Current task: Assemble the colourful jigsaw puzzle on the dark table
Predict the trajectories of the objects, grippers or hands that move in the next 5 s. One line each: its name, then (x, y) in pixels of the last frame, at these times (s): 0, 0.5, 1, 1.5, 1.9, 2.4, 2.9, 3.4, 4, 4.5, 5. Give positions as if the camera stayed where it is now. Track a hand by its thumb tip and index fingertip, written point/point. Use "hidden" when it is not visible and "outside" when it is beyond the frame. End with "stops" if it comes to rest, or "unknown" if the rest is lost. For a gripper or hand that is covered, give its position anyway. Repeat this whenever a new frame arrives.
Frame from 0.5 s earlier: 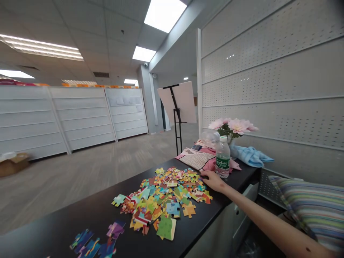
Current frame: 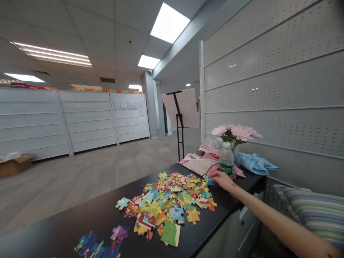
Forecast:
purple and pink puzzle piece: (119, 234) (119, 234) (119, 234) (119, 234) (119, 234) (119, 234) (119, 234) (116, 232) (118, 227) (107, 250) outside
teal puzzle piece with green plant: (211, 182) (191, 175) outside outside outside outside outside outside outside outside outside
blue puzzle piece with red spot: (112, 252) (112, 252) (112, 252) (112, 252) (112, 252) (112, 252) (112, 252) (112, 252) (95, 249) (72, 253) (72, 253)
right hand: (208, 176)/(209, 177) (198, 171)/(195, 169) (116, 252)/(118, 251) outside outside (113, 255)/outside (129, 237)/(115, 241) (129, 233)/(116, 237) (122, 226)/(114, 223) (108, 241)/(106, 240) (110, 254)/(105, 254)

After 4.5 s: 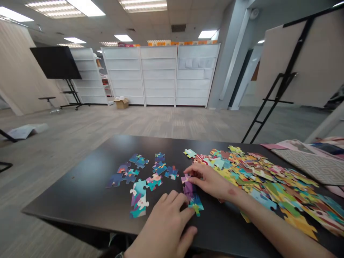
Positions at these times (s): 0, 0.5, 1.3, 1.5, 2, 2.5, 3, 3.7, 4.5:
pink and teal puzzle piece: (154, 182) (154, 182) (154, 181) (157, 183) (168, 181) (175, 182) (173, 183) (169, 190) (173, 188)
purple and pink puzzle piece: (187, 185) (185, 193) (179, 200) (179, 200) (179, 200) (179, 200) (179, 200) (181, 191) (181, 190)
teal puzzle piece with green plant: (196, 205) (193, 213) (188, 228) (188, 228) (188, 228) (188, 228) (188, 228) (188, 215) (193, 227)
left hand: (195, 230)/(198, 218) (186, 237)/(192, 222) (153, 189)/(157, 179) (154, 191)/(160, 179) (164, 190)/(169, 180) (173, 188)/(179, 188) (169, 192)/(176, 180) (164, 186)/(169, 187) (170, 196)/(176, 194)
right hand: (187, 179)/(183, 176) (188, 189)/(183, 186) (185, 188)/(179, 191) (187, 193)/(178, 192) (184, 197)/(176, 184) (182, 199)/(178, 187) (183, 198)/(184, 188) (185, 185)/(184, 186) (184, 189)/(182, 185)

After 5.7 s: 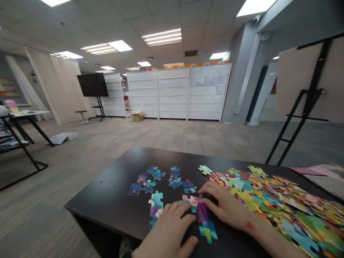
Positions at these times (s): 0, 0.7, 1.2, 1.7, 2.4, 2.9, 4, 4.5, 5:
blue puzzle piece with red spot: (189, 186) (191, 187) (178, 203) (177, 210) (181, 215) (181, 214) (176, 194) stops
left hand: (196, 242)/(201, 220) (188, 197)/(194, 191) (174, 207)/(179, 202) (176, 219)/(181, 207) (174, 227)/(179, 209) (174, 224)/(180, 207) (154, 189)/(165, 179) (133, 191)/(145, 176) (146, 193)/(155, 178)
right hand: (202, 198)/(198, 198) (202, 206)/(201, 201) (211, 193)/(205, 195) (206, 216)/(202, 205) (203, 214)/(201, 203) (203, 214)/(201, 204) (204, 214)/(201, 205) (203, 211)/(200, 204) (203, 210)/(200, 204)

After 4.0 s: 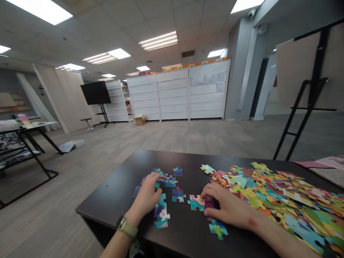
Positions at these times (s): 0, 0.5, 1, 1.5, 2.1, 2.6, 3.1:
navy and turquoise puzzle piece: (152, 188) (152, 188) (152, 187) (151, 186) (196, 201) (198, 203) (200, 188)
left hand: (157, 190)/(167, 180) (137, 193)/(148, 178) (150, 195)/(158, 179) (151, 192)/(158, 176) (182, 208)/(198, 188) (186, 207)/(201, 187) (176, 204)/(181, 187)
right hand: (206, 212)/(203, 204) (206, 210)/(202, 203) (205, 209)/(202, 203) (207, 209)/(202, 203) (203, 199)/(197, 192) (203, 201)/(194, 192) (205, 186)/(208, 188)

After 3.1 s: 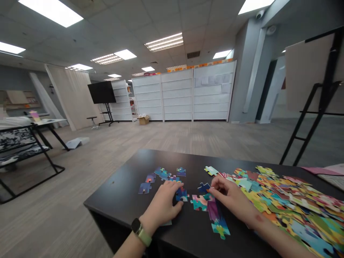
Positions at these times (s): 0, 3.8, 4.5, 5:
navy and turquoise puzzle piece: (204, 188) (194, 184) stops
blue puzzle piece with orange patch: hidden hidden (177, 183) (163, 186)
left hand: (180, 203)/(185, 186) (176, 198)/(180, 185) (179, 184)/(175, 178) unknown
right hand: (209, 187)/(212, 189) (314, 215)/(305, 202) (225, 218)/(217, 192) (275, 225)/(264, 197)

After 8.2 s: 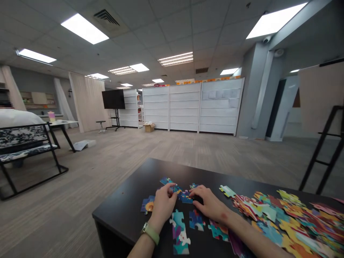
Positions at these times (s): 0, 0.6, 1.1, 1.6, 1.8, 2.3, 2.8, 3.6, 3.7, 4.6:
blue puzzle piece with orange streak: (175, 191) (178, 195) (181, 196) (182, 197) stops
dark blue puzzle piece: (197, 190) (197, 190) (197, 190) (197, 190) (197, 190) (198, 187) (189, 205) (192, 206) (192, 206) (172, 187)
blue and yellow puzzle piece: (186, 196) (192, 197) (188, 197) (193, 198) stops
left hand: (175, 193)/(177, 186) (175, 194)/(175, 190) (166, 193)/(175, 189) (189, 201)/(191, 200) (190, 202)/(191, 200) (160, 179)/(167, 178) (182, 205)/(179, 194) (189, 208)/(188, 200) (187, 206)/(188, 198) (167, 188)/(162, 186)
right hand: (196, 203)/(189, 199) (200, 203)/(193, 197) (195, 203)/(192, 203) (206, 186)/(197, 182) (222, 184)/(213, 180) (203, 192)/(194, 181) (197, 199)/(196, 200) (198, 205)/(195, 204) (198, 204)/(194, 203) (217, 183)/(213, 181)

